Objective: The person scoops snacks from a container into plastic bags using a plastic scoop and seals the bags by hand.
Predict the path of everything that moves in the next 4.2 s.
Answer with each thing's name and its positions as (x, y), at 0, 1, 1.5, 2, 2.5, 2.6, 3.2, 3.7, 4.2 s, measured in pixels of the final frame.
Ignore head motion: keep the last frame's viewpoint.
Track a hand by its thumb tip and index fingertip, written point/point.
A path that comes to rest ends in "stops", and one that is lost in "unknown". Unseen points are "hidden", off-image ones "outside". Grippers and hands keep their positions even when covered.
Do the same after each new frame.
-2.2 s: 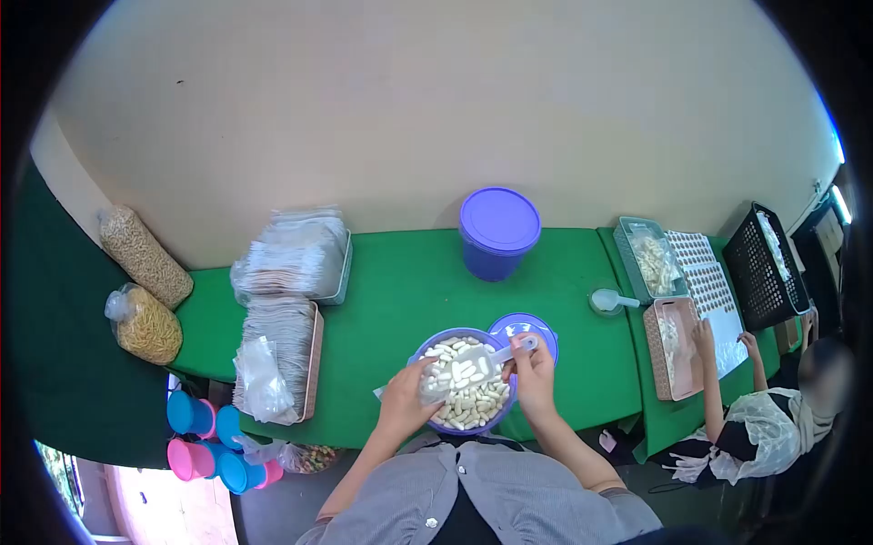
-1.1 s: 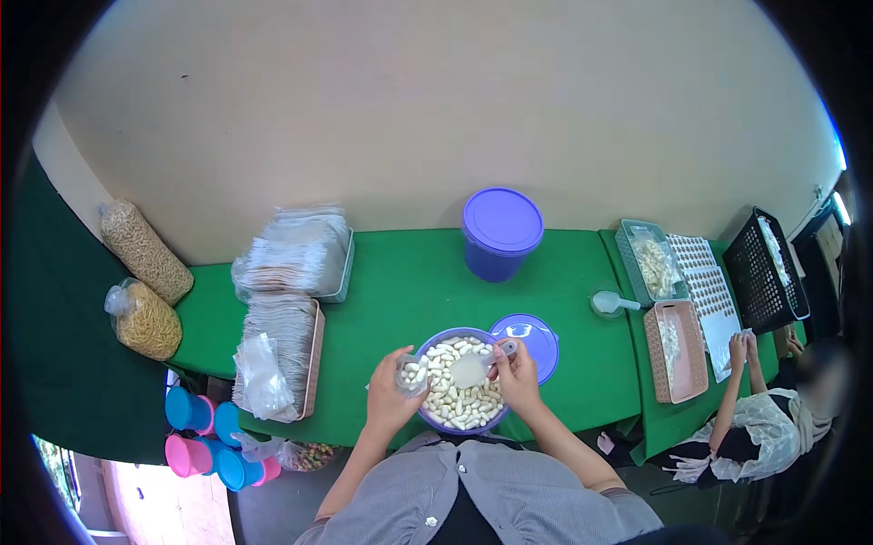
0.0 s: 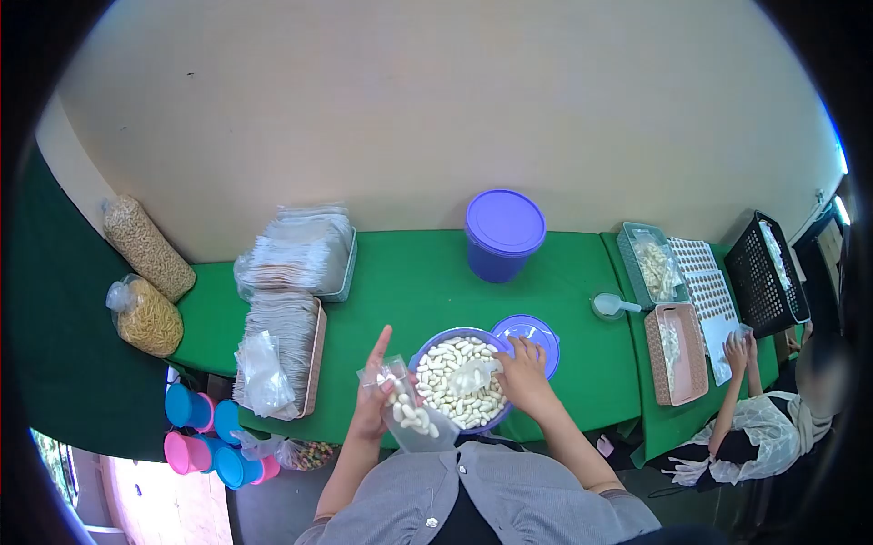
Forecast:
clear plastic scoop: (477, 375) (473, 355) (471, 357) (489, 348) (487, 370) (486, 371) (465, 379) (454, 389) (469, 378)
clear plastic zip bag: (412, 410) (402, 395) (401, 391) (406, 385) (431, 390) (433, 390) (432, 395) (429, 396) (430, 388)
left hand: (391, 386)/(392, 340) (406, 373)/(386, 354) (408, 372)/(387, 351) (434, 387)/(414, 358) (452, 398)/(442, 360) (454, 399)/(443, 360) (452, 405)/(444, 363) (454, 401)/(445, 359) (452, 394)/(434, 352)
right hand: (500, 376)/(499, 356) (493, 346)/(490, 341) (490, 345)/(488, 341) (529, 324)/(527, 321) (516, 355)/(521, 343) (514, 361)/(519, 349) (484, 383)/(484, 371) (471, 386)/(468, 371) (495, 391)/(496, 382)

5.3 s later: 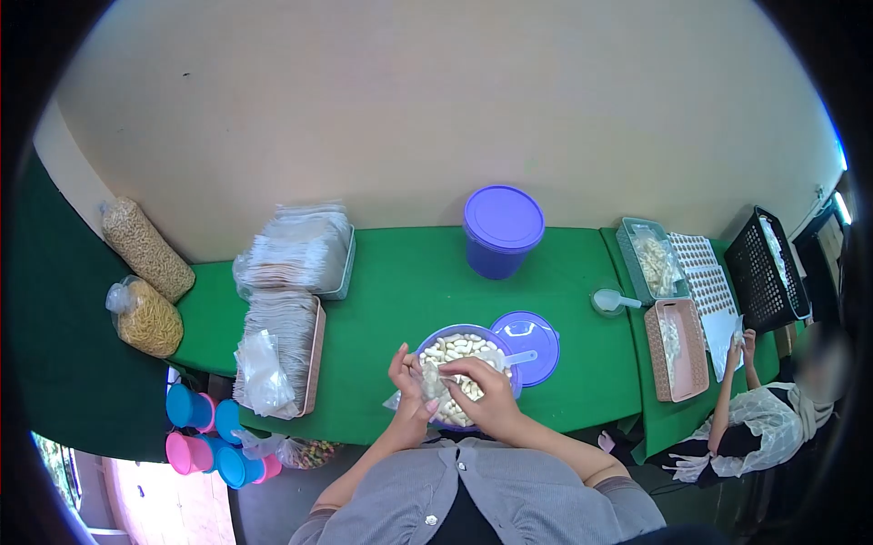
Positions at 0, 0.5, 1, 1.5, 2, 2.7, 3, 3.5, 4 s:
clear plastic zip bag: (427, 386) (435, 385) (449, 395) (452, 403) (449, 409) (457, 399) (456, 409) (444, 377) (518, 356)
left hand: (433, 401)/(393, 339) (424, 405)/(383, 343) (444, 391)/(439, 367) (444, 380)/(444, 375) (429, 377)/(443, 375) (452, 395)/(454, 379) (437, 386)/(449, 383) (423, 372)/(430, 353) (524, 371)/(508, 344)
right hand: (449, 387)/(445, 371) (458, 374)/(454, 370) (465, 379)/(462, 375) (457, 383)/(455, 378) (468, 382)/(462, 381) (465, 381)/(472, 355) (466, 383)/(460, 382) (463, 407)/(461, 390) (535, 387)/(535, 366)

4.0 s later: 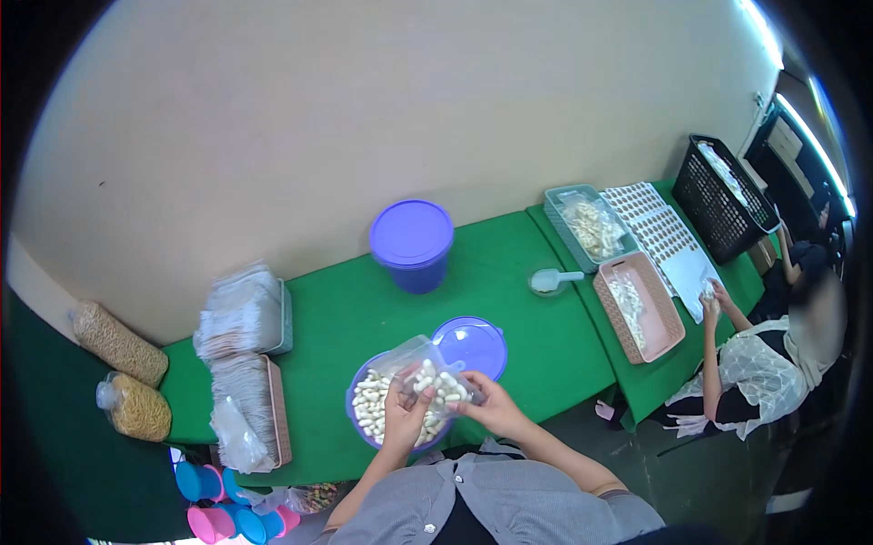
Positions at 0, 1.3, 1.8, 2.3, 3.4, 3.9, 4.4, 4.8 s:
clear plastic zip bag: (428, 376) (596, 221) stops
clear plastic zip bag: hidden hidden hidden hidden (264, 409) (276, 395) (309, 411) (308, 444)
left hand: (436, 391)/(418, 366) (337, 395)/(337, 399) (335, 394)/(339, 397) (305, 419)/(293, 412) (256, 436)/(252, 429) (273, 430)/(264, 420) (267, 434)/(218, 417) (333, 470)/(305, 419)
right hand: (451, 405)/(450, 382) (594, 251)/(600, 239) (580, 259)/(581, 256) (443, 350)/(438, 326) (280, 433)/(271, 407) (315, 442)/(311, 412) (316, 423)/(328, 425) (309, 446)/(330, 443)

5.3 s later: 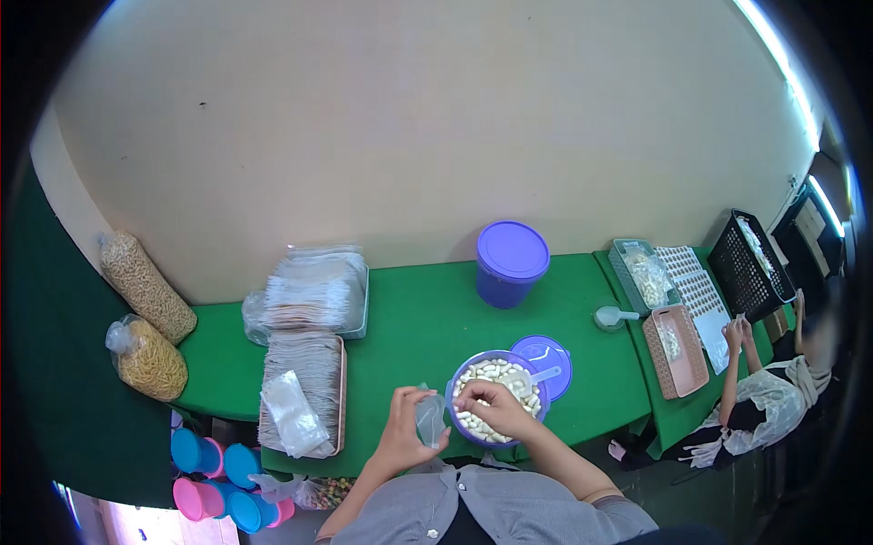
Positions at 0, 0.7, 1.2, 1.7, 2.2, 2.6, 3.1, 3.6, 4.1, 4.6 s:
clear plastic zip bag: (431, 418) (445, 429) (436, 420) (439, 420) (438, 420) (438, 421) (437, 421) (441, 428) (446, 428) (442, 420)
left hand: (447, 434)/(432, 394) (467, 443)/(456, 394) (459, 431)/(442, 390) (459, 430)/(448, 390) (459, 430)/(449, 388) (457, 431)/(449, 390) (454, 431)/(447, 388) (463, 432)/(445, 387) (468, 440)/(430, 402) (455, 426)/(448, 397)
right hand: (454, 405)/(456, 408) (442, 430)/(449, 433) (441, 420)/(444, 425) (442, 420)/(439, 421) (440, 417)/(437, 421) (441, 419)/(436, 422) (438, 425)/(433, 424) (438, 431)/(443, 436) (443, 425)/(440, 433) (449, 427)/(459, 426)

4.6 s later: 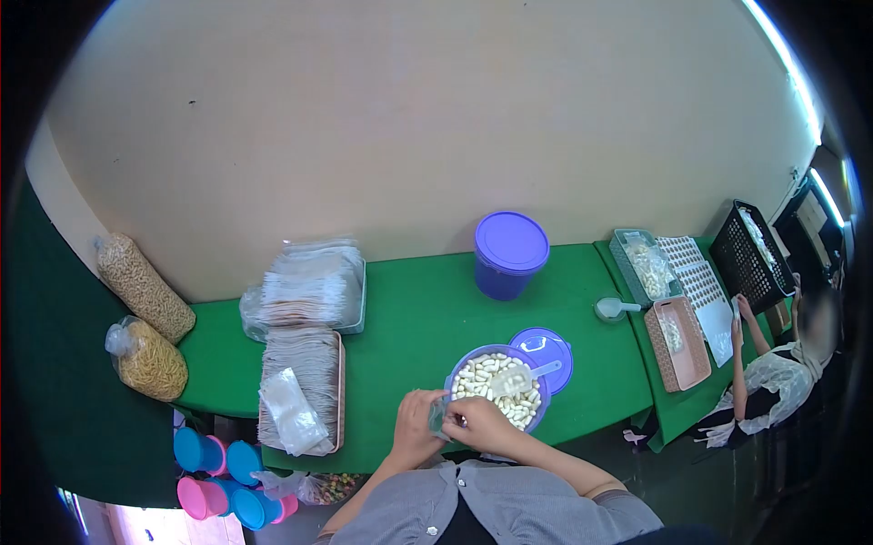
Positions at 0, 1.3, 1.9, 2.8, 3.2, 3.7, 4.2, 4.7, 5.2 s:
clear plastic scoop: (521, 377) (521, 377) (518, 387) (505, 407) (502, 401) (521, 356) (490, 370) (498, 373) (502, 374)
clear plastic zip bag: (439, 418) (420, 425) (427, 422) (431, 401) (430, 399) (433, 400) (439, 401) (435, 402) (429, 394)
left hand: (453, 424)/(445, 395) (370, 404)/(373, 390) (402, 401)/(390, 391) (407, 376)/(397, 371) (408, 371)/(400, 367) (411, 372)/(404, 367) (419, 372)/(412, 366) (417, 374)/(408, 368) (439, 381)/(421, 366)
right hand: (446, 425)/(456, 424) (447, 406)/(437, 419) (527, 388)/(529, 374) (519, 410)/(507, 398) (516, 402)/(504, 392) (528, 349)/(522, 340) (498, 360)/(498, 359) (515, 359)/(506, 364) (534, 350)/(523, 356)

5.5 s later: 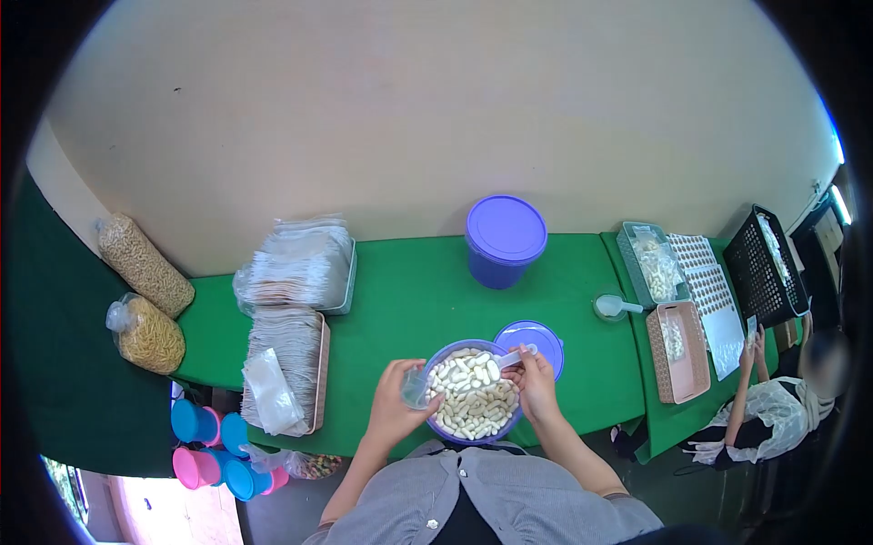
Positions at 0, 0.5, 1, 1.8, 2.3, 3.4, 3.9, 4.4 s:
clear plastic scoop: (480, 371) (483, 376) (486, 377) (494, 378) (514, 360) (489, 364) (472, 386) (474, 383)
clear plastic zip bag: (415, 388) (408, 392) (414, 389) (435, 393) (448, 387) (432, 387) (429, 399) (435, 393)
left hand: (439, 398)/(421, 365) (451, 405)/(440, 371) (461, 400)/(451, 368) (480, 402)/(470, 369) (470, 389)/(453, 371) (456, 391)/(437, 353) (467, 403)/(462, 361) (470, 400)/(454, 356)
right hand: (525, 347)/(510, 352) (524, 353)/(510, 357) (523, 357)/(512, 359) (517, 359)/(515, 361) (545, 340)/(535, 340) (531, 343)/(516, 349) (485, 379)/(484, 376) (495, 375)/(494, 370)

